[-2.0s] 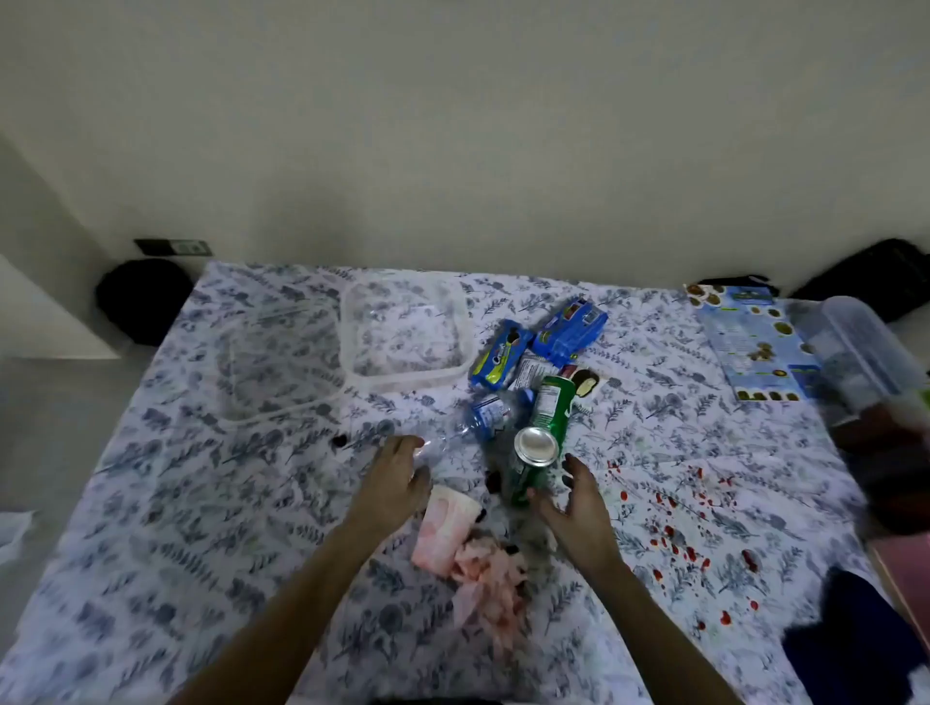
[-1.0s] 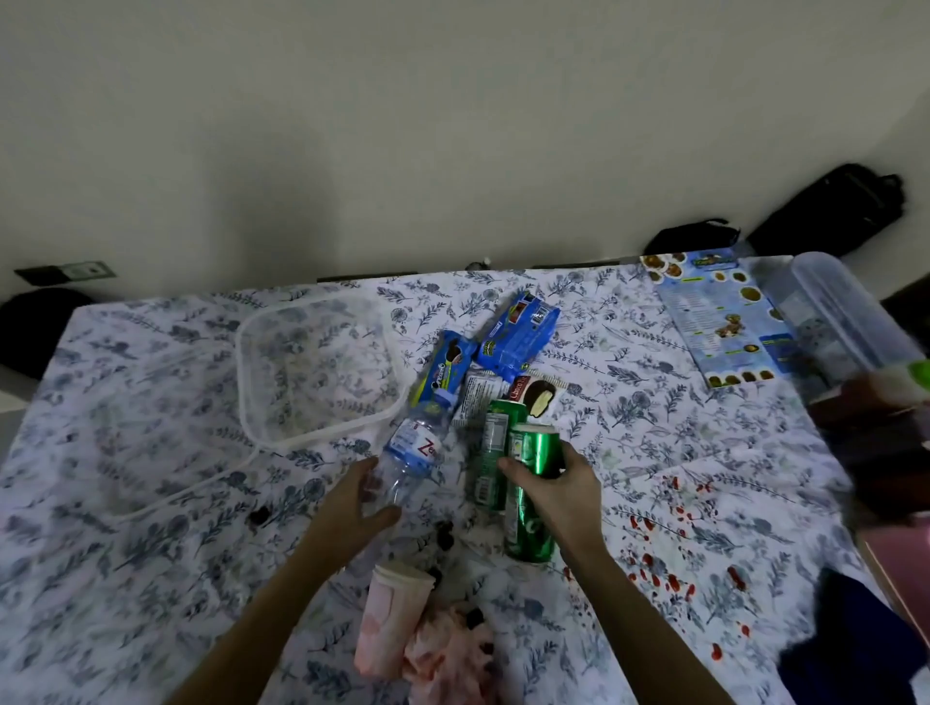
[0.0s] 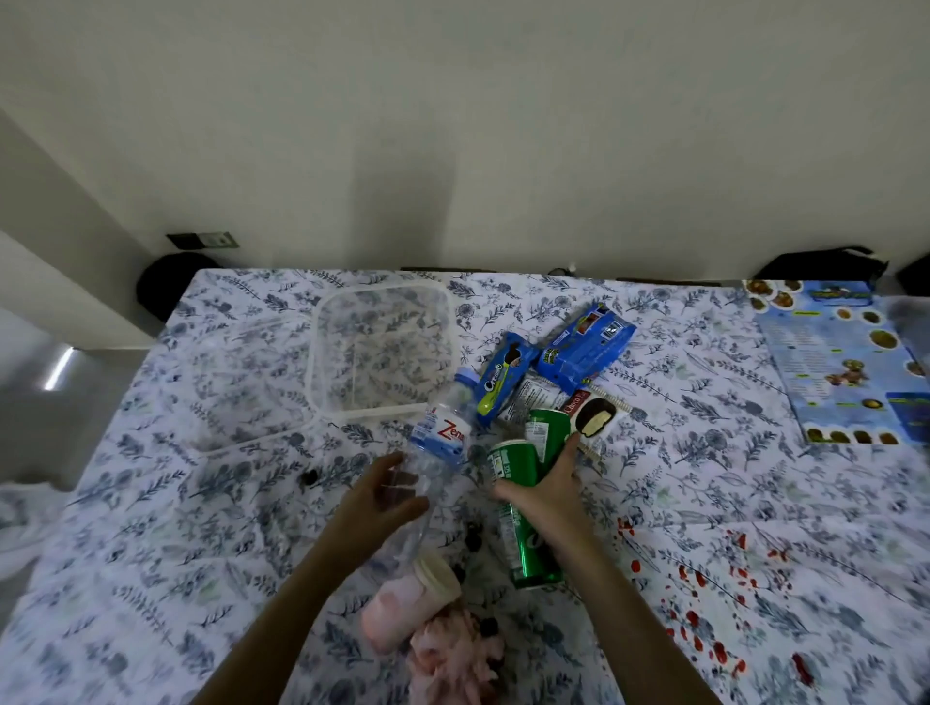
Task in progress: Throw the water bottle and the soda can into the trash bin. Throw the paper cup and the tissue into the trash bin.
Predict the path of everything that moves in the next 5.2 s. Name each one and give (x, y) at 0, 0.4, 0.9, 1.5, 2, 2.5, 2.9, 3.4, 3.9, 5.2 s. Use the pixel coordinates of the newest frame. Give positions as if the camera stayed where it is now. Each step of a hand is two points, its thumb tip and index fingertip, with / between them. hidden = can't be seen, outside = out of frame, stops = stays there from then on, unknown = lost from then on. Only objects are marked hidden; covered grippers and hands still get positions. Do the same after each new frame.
clear plastic water bottle: (424, 468) (267, 476) outside outside outside (144, 554) hidden hidden hidden hidden
green soda can: (525, 515) (393, 531) outside outside (48, 555) (172, 541) hidden hidden hidden hidden
green soda can: (543, 448) (402, 435) outside outside (67, 511) hidden hidden hidden hidden hidden
left hand: (423, 502)/(409, 456) (280, 516)/(269, 477) outside outside (17, 555)/(12, 558) (150, 537)/(156, 544) (93, 530)/(104, 534) outside (119, 626)/(130, 624) (413, 571)/(411, 560)
right hand: (489, 488)/(579, 428) (341, 516)/(440, 400) outside outside outside/(113, 494) (159, 527)/(195, 521) (123, 520)/(142, 512) outside outside (490, 637)/(499, 617)

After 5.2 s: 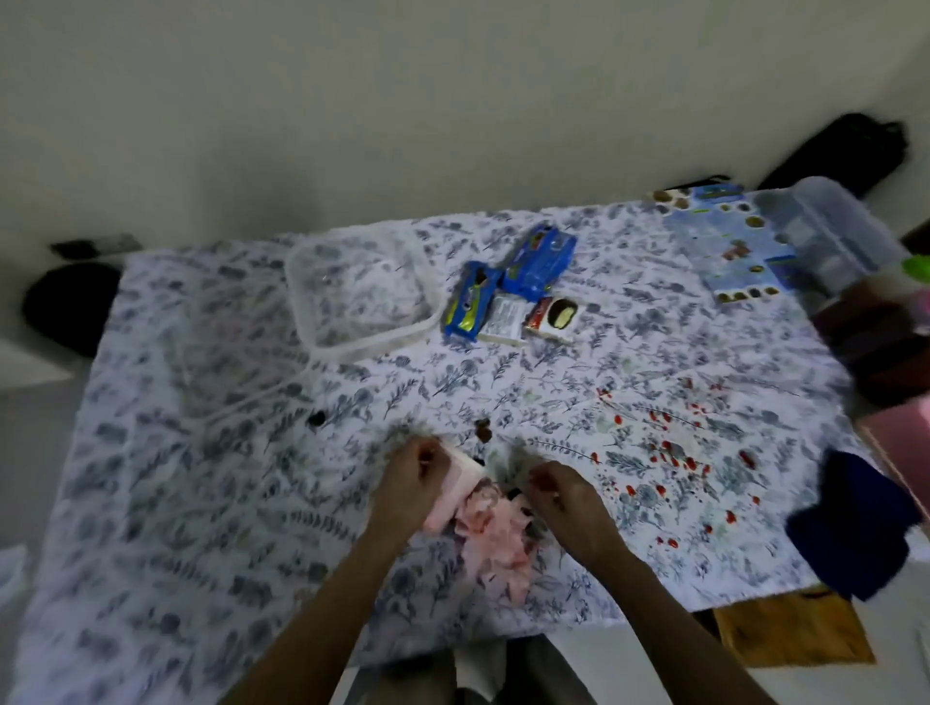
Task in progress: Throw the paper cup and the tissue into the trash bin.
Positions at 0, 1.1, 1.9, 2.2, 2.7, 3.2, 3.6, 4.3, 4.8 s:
pink paper cup: (450, 487) (419, 509) (438, 506) (449, 507) (455, 509) (421, 510) (222, 582) outside outside
crumpled pink tissue: (496, 539) (492, 494) (524, 489) (523, 500) (533, 488) (491, 479) (274, 543) outside outside
left hand: (448, 452)/(441, 451) (430, 519)/(390, 485) (447, 518)/(410, 482) (459, 517)/(419, 482) (466, 515)/(425, 482) (429, 519)/(386, 486) (225, 589)/(175, 560) outside outside
right hand: (525, 485)/(526, 474) (478, 495)/(486, 456) (522, 482)/(521, 441) (510, 525)/(514, 467) (531, 509)/(530, 466) (490, 486)/(477, 444) (286, 556)/(262, 517) outside outside

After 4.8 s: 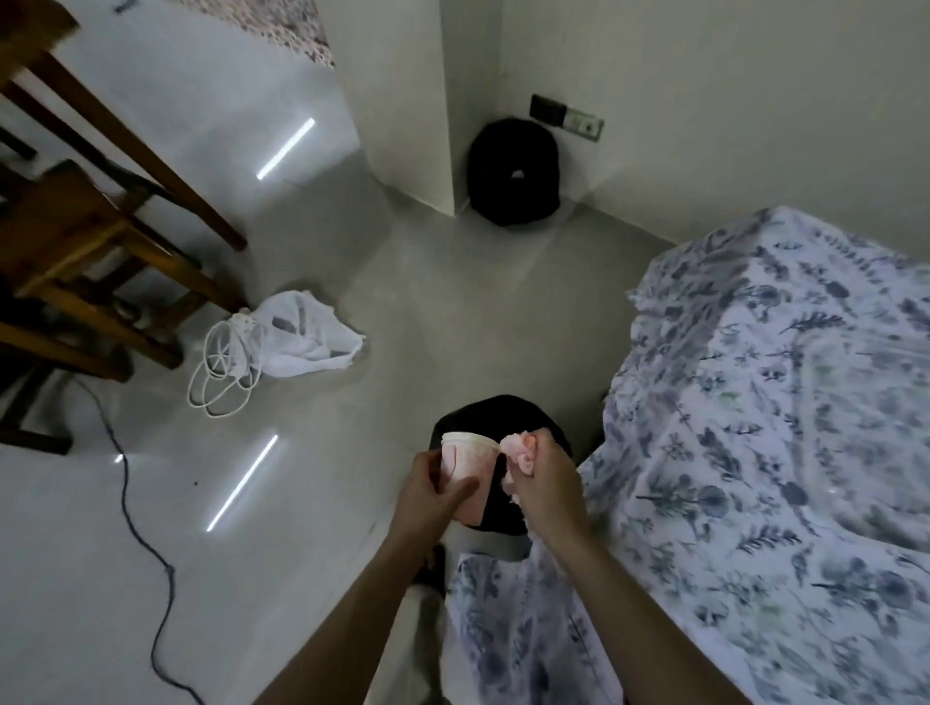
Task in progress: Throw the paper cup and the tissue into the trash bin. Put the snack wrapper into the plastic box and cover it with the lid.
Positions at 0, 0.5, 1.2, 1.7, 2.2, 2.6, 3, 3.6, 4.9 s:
pink paper cup: (466, 475) (467, 446) hidden hidden hidden hidden hidden hidden hidden
crumpled pink tissue: (519, 456) (492, 454) (506, 473) hidden hidden hidden hidden hidden hidden
left hand: (476, 479)/(449, 452) (466, 450)/(459, 446) (527, 414)/(526, 413) outside outside outside outside outside outside
right hand: (509, 459)/(519, 446) (485, 441)/(498, 440) (579, 455)/(586, 434) outside outside outside outside outside outside

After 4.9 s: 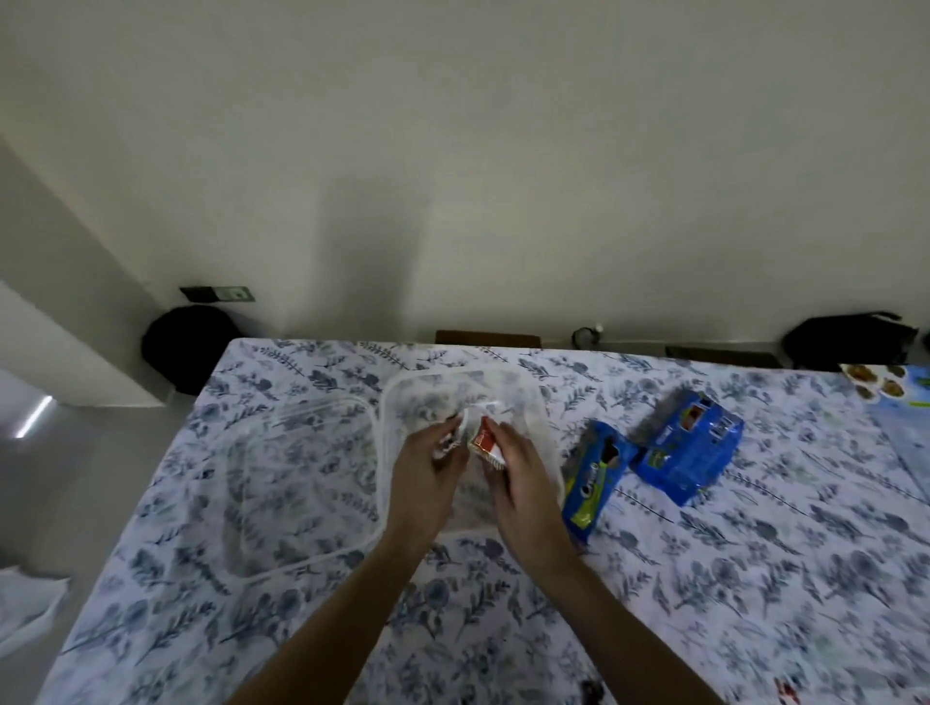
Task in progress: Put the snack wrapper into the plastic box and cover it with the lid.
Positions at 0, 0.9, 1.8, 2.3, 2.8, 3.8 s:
silver-white snack packet: (452, 436) (446, 465) (446, 465) hidden hidden hidden
red and white snack packet: (488, 442) (501, 489) (501, 489) (501, 489) hidden hidden
narrow blue and green cookie pack: (596, 480) (596, 480) (657, 491) (438, 455) (425, 449) (421, 458)
wide blue cookie pack: (689, 445) (689, 445) (702, 460) (485, 442) (481, 445) (482, 462)
left hand: (464, 444)/(460, 415) (523, 449)/(528, 412) (657, 497)/(659, 449) (441, 455)/(432, 417) (467, 481)/(442, 438) (241, 567)/(221, 542)
right hand: (483, 457)/(488, 417) (612, 444)/(617, 411) (715, 489)/(708, 450) (502, 468)/(490, 421) (471, 502)/(476, 462) (309, 560)/(341, 497)

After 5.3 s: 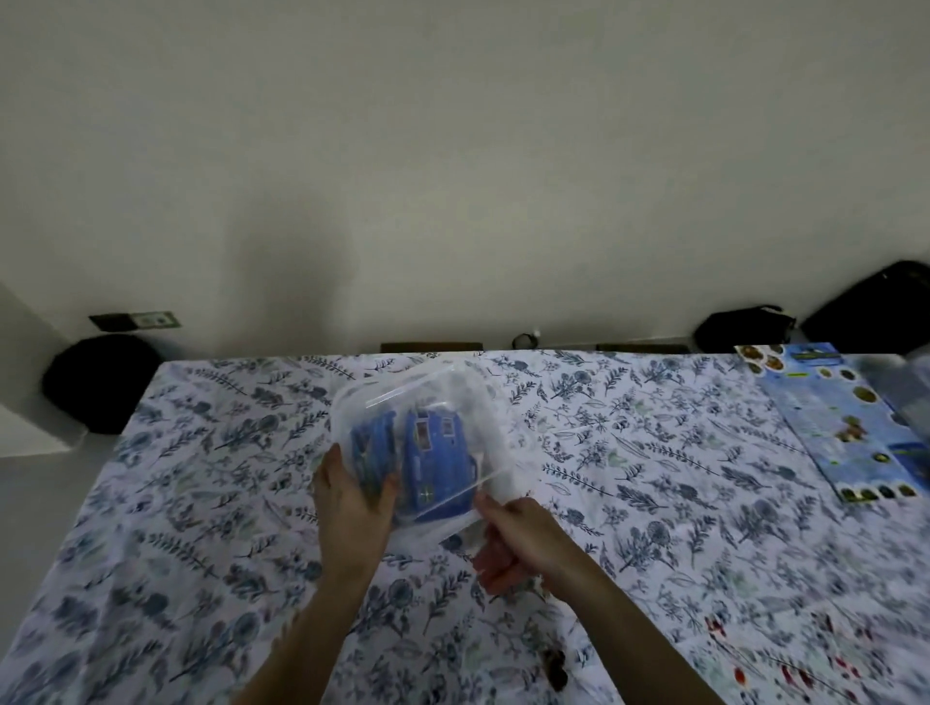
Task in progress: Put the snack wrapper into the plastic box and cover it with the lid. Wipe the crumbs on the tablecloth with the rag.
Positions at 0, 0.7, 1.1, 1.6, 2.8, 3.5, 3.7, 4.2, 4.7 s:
clear plastic lid: (423, 443) (415, 448) (417, 446) (415, 439) (504, 420) (517, 426) stops
clear plastic box: (429, 454) (429, 454) (429, 454) (415, 446) (503, 430) (515, 438) stops
left hand: (408, 463)/(347, 446) (371, 429)/(335, 390) (384, 427)/(345, 386) (388, 471)/(359, 425) (484, 462)/(457, 418) (865, 698)/(859, 694) (897, 666)/(890, 651) (850, 616)/(824, 592) (658, 638)/(648, 602)
right hand: (476, 491)/(479, 538) (446, 438)/(481, 386) (436, 441)/(468, 387) (454, 475)/(480, 420) (552, 473)/(586, 430) outside outside outside outside/(790, 675)

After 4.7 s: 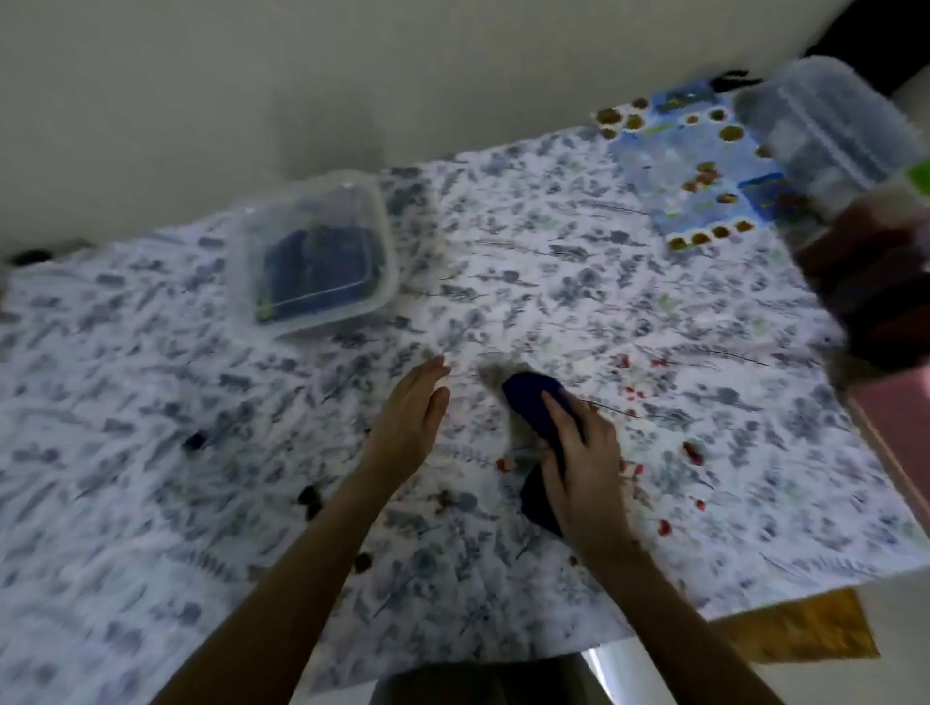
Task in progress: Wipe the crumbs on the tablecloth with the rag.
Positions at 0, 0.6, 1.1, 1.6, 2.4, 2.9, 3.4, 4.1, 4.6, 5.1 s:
dark navy rag: (546, 448) (502, 485) (446, 486) (294, 483) (376, 407) (257, 462) (404, 514) (297, 463) (227, 465) (254, 502)
dark brown crumbs: (337, 523) (337, 523) (326, 497) (199, 481) (202, 482) (177, 499) (176, 501) (185, 494) (139, 503) (96, 546)
left hand: (435, 394)/(440, 371) (150, 541)/(148, 508) (109, 548)/(94, 511) (109, 546)/(92, 509) (111, 546)/(91, 509) (104, 547)/(87, 509) (109, 545)/(89, 512) (86, 593)/(76, 563) (44, 602)/(44, 570) outside
right hand: (541, 439)/(543, 399) (424, 492)/(453, 437) (354, 476)/(399, 435) (205, 473)/(230, 439) (289, 403)/(312, 383) (161, 459)/(178, 437) (286, 565)/(322, 497) (194, 490)/(234, 442) (111, 494)/(140, 458) (129, 541)/(162, 494)

